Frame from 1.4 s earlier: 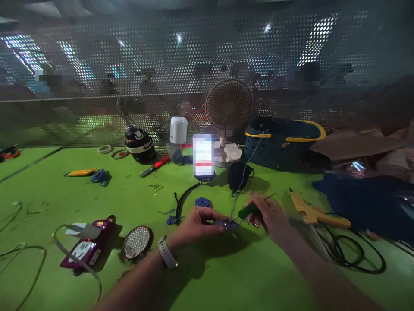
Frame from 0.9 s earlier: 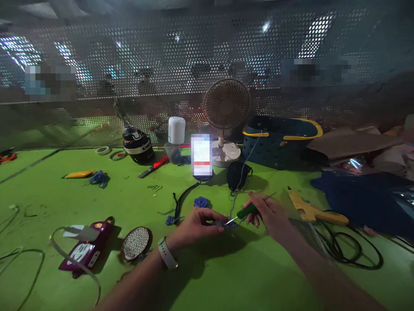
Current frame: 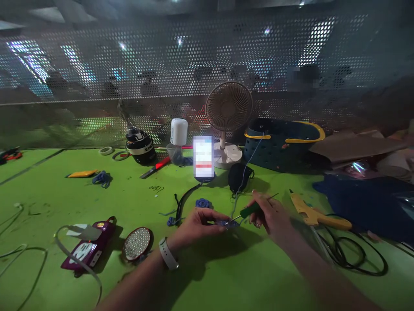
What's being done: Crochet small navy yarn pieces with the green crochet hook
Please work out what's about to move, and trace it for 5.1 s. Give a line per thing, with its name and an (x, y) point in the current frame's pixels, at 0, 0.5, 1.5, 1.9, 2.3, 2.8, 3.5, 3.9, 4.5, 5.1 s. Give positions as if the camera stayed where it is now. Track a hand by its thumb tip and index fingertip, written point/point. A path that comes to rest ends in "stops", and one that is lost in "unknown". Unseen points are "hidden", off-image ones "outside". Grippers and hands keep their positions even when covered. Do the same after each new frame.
green crochet hook: (250, 210) (248, 213) (246, 211) (242, 208) (240, 209) (238, 212) (245, 210) (246, 212) (252, 209) (238, 203)
small navy crochet piece: (228, 224) (228, 226) (230, 226) (225, 218) (224, 215) (224, 215) (228, 223) (227, 220) stops
left hand: (227, 233)/(230, 219) (228, 234)/(230, 222) (226, 232)/(229, 220) (221, 222)/(226, 212) (217, 214)/(221, 209) (218, 218)/(220, 211) (222, 226)/(225, 218) (222, 225)/(226, 218) (222, 222)/(222, 221) (225, 221)/(225, 217)
right hand: (252, 192)/(249, 207) (250, 195)/(246, 210) (247, 194)/(245, 207) (244, 192)/(240, 205) (240, 197)/(239, 206) (237, 204)/(237, 207) (247, 204)/(246, 206) (250, 205)/(249, 207) (254, 204)/(250, 206) (230, 221)/(225, 217)

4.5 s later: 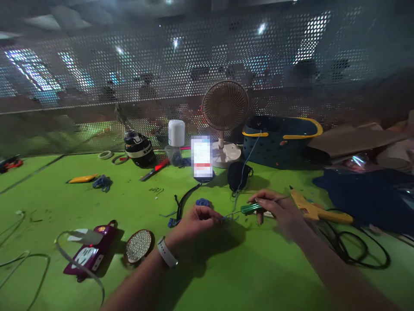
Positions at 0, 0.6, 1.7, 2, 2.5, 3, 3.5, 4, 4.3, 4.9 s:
green crochet hook: (251, 207) (238, 202) (233, 204) (256, 190) (232, 207) (238, 203) (247, 195) (238, 201) (237, 202) (242, 197)
left hand: (222, 221)/(222, 220) (225, 220)/(225, 216) (228, 226)/(221, 217) (224, 222)/(222, 213) (225, 221)/(225, 209) (214, 204)/(222, 210) (226, 221)/(224, 212) (228, 222)/(223, 218) (228, 220)/(226, 219) (223, 213)/(221, 210)
right hand: (254, 202)/(249, 204) (230, 220)/(225, 216) (229, 217)/(225, 221) (249, 199)/(243, 197) (229, 223)/(225, 223) (238, 213)/(226, 212) (244, 207)/(232, 203) (234, 219)/(229, 219) (233, 220)/(231, 223) (235, 211)/(230, 211)

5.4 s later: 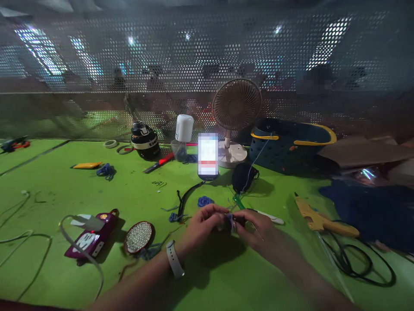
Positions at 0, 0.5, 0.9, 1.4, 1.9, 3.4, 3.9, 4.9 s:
green crochet hook: (239, 203) (242, 210) (244, 216) (246, 223) (260, 208) (270, 219) (273, 225) (254, 218)
small navy crochet piece: (230, 221) (224, 216) (224, 215) (225, 212) (224, 214) (227, 218) (226, 216) (234, 236)
left hand: (228, 214)/(227, 214) (226, 210)/(222, 207) (226, 213)/(226, 209) (226, 212)/(223, 206) (224, 212)/(225, 206) (226, 217)/(226, 209) (227, 216)/(227, 209) (234, 236)/(239, 229)
right hand: (234, 222)/(230, 220) (248, 206)/(236, 204) (255, 205)/(247, 223) (233, 222)/(237, 227) (263, 216)/(251, 211) (250, 213)/(242, 212) (249, 216)/(241, 214) (247, 210)/(248, 222)

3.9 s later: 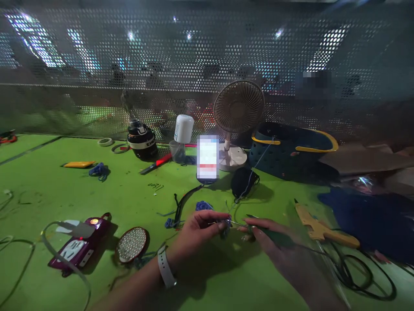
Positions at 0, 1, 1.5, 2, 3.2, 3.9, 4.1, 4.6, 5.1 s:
green crochet hook: (277, 237) (255, 227) (252, 226) hidden (274, 240) (272, 235) (273, 233) (280, 225) (274, 228)
small navy crochet piece: (226, 225) (235, 247) (233, 246) (225, 225) (223, 223) (223, 224) (224, 224) (223, 219) (224, 219)
left hand: (227, 226)/(227, 217) (234, 247)/(240, 239) (234, 246)/(239, 235) (228, 225)/(228, 214) (224, 220)/(224, 213) (230, 228)/(228, 219) (230, 227)/(228, 219) (224, 218)/(223, 211) (223, 217)/(222, 210)
right hand: (251, 227)/(242, 223) (248, 219)/(248, 231) (247, 216)/(247, 227) unknown

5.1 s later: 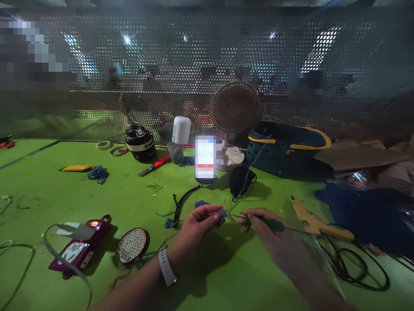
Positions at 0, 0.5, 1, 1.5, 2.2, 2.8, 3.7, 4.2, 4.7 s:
green crochet hook: (270, 224) (269, 226) (254, 242) (240, 258) (232, 277) (231, 287) (221, 254) (218, 250) (214, 244)
small navy crochet piece: (222, 217) (222, 218) (224, 217) (226, 223) (231, 236) (237, 243) (228, 225) (224, 219) (221, 217)
left hand: (221, 215)/(221, 209) (222, 216)/(221, 210) (223, 218)/(221, 211) (226, 222)/(222, 217) (236, 239)/(232, 234) (237, 250)/(235, 244) (226, 224)/(226, 217) (224, 218)/(222, 213) (220, 216)/(219, 211)
right hand: (248, 213)/(241, 214) (246, 214)/(240, 216) (236, 239)/(222, 227) (233, 220)/(226, 225) (231, 230)/(230, 234) (228, 228)/(233, 233) (230, 224)/(230, 229) (236, 232)/(224, 227) (228, 239)/(216, 231)

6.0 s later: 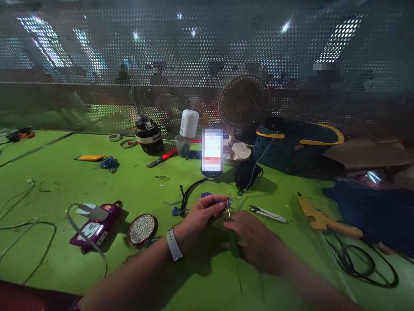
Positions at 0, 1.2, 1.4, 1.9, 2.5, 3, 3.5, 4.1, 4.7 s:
green crochet hook: (234, 242) hidden hidden hidden (270, 217) (248, 219) (244, 217) (249, 212) (258, 217)
small navy crochet piece: (228, 206) (220, 209) (220, 208) (220, 206) (226, 209) (232, 207) (233, 216) (232, 218) (233, 208)
left hand: (228, 204)/(228, 199) (224, 202)/(219, 204) (223, 201)/(218, 205) (225, 201)/(219, 205) (230, 204)/(225, 208) (231, 206)/(230, 203) (237, 214)/(233, 214) (235, 213)/(233, 212) (231, 208)/(231, 203)
right hand: (227, 242)/(223, 227) (240, 231)/(225, 221) (241, 233)/(225, 223) (244, 233)/(228, 225) (260, 217)/(242, 215) (237, 213)/(231, 209) (236, 223)/(235, 229) (240, 219)/(240, 225) (240, 211)/(239, 215)

